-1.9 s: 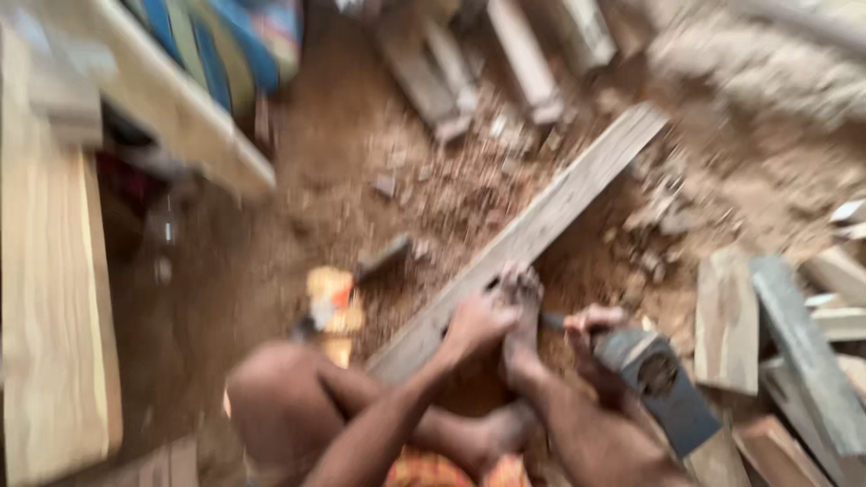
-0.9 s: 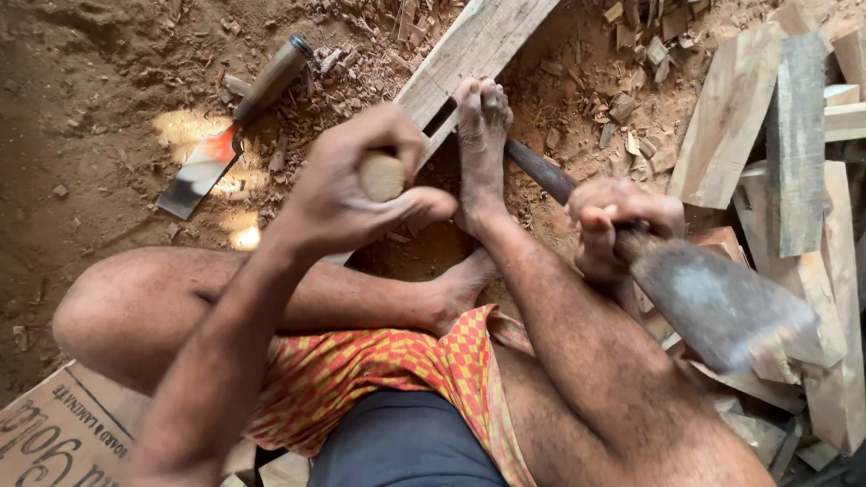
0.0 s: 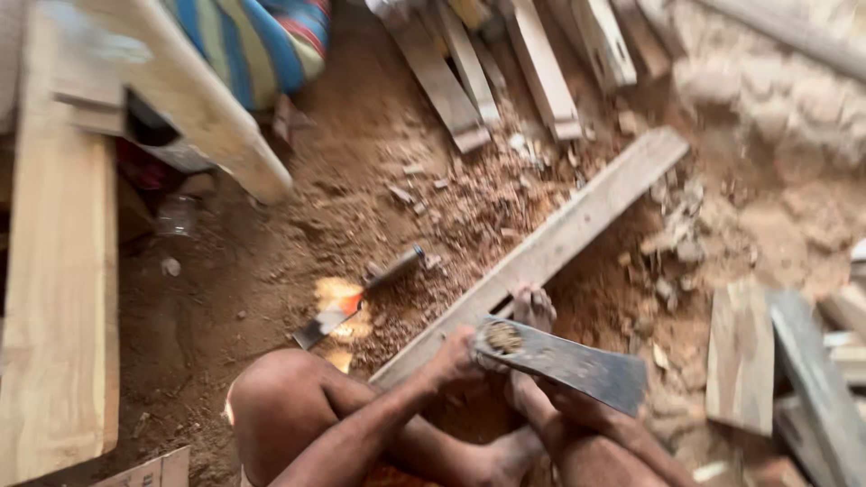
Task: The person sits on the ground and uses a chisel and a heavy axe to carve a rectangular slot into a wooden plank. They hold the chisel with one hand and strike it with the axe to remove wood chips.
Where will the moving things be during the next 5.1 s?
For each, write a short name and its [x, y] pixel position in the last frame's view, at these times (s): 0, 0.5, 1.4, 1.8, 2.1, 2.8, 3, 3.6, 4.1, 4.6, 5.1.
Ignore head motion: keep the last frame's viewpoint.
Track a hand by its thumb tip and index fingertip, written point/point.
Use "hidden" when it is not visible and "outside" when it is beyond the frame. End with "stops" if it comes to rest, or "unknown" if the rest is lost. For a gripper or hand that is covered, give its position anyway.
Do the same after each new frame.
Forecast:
heavy steel axe with dark handle: [552, 363] [544, 339] [723, 445] [714, 447] [753, 476] [727, 424] [532, 360] [560, 337] [734, 399] [688, 449] [744, 462]
narrow chisel with round wooden handle: hidden hidden [455, 403] [456, 359] [470, 317] [481, 356] [479, 353] [475, 345] [441, 390] [429, 393] [454, 297]
left hand: [509, 363]/[502, 353] [497, 355]/[497, 343] [467, 423]/[453, 417] [472, 395]/[448, 399] [509, 340]/[488, 334] [511, 364]/[497, 363] [497, 353]/[496, 340] [494, 359]/[491, 341] [482, 394]/[463, 400] [443, 416]/[429, 426] [503, 334]/[478, 284]
right hand: [549, 338]/[543, 318] [546, 332]/[538, 316] [527, 298]/[524, 292] [524, 302]/[519, 303] [517, 319]/[532, 297] [502, 350]/[534, 309] [533, 361]/[558, 316] [538, 336]/[547, 305] [525, 306]/[530, 291] [526, 315]/[524, 294] [523, 324]/[529, 296]

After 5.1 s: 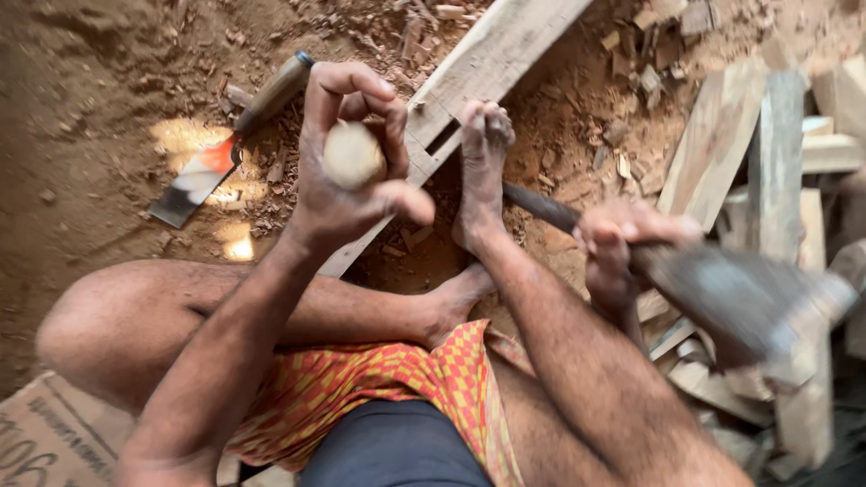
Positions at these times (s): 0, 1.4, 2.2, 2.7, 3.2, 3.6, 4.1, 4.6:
heavy steel axe with dark handle: [690, 277] [493, 198] [708, 285] [491, 201] [640, 276] [616, 248] [537, 229] [614, 226]
narrow chisel with round wooden handle: [353, 154] [373, 224] [411, 194] [381, 211] [358, 216] [353, 209] [404, 121] [389, 186]
left hand: [439, 208]/[392, 121] [429, 215]/[414, 202] [458, 208]/[429, 209] [429, 215]/[430, 193] [423, 213]/[393, 221] [404, 213]/[387, 213] [441, 152]/[418, 158] [430, 188]/[405, 192]
right hand: [467, 140]/[475, 101] [491, 190]/[490, 151] [468, 156]/[487, 116] [500, 196]/[485, 161] [474, 132]/[464, 109] [489, 196]/[529, 139] [461, 135]/[476, 107] [516, 173]/[531, 155]

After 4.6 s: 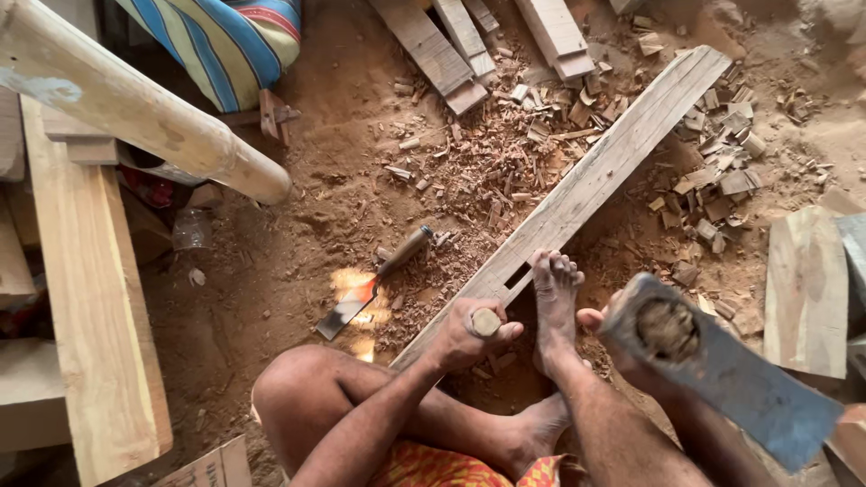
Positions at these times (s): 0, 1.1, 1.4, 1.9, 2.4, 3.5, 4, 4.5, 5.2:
heavy steel axe with dark handle: [697, 358] [656, 352] [677, 362] [678, 365] [695, 334] [702, 349] [700, 342] [702, 336] [703, 327]
narrow chisel with round wooden handle: [484, 322] [504, 272] [480, 288] [486, 313] [497, 304] [493, 302] [496, 300] [498, 295] [500, 287]
left hand: [517, 324]/[498, 327] [531, 292]/[512, 300] [511, 294]/[496, 308] [519, 310]/[499, 322] [531, 305]/[508, 315] [526, 303]/[505, 314] [528, 301]/[508, 311] [531, 297]/[510, 305] [532, 292]/[510, 301]
right hand: [590, 310]/[601, 296] [572, 305]/[588, 316] [594, 306]/[613, 329] [588, 311]/[606, 330] [612, 306]/[622, 319] [620, 317]/[637, 316] [614, 313]/[623, 329] [621, 312]/[641, 307] [627, 306]/[644, 305]

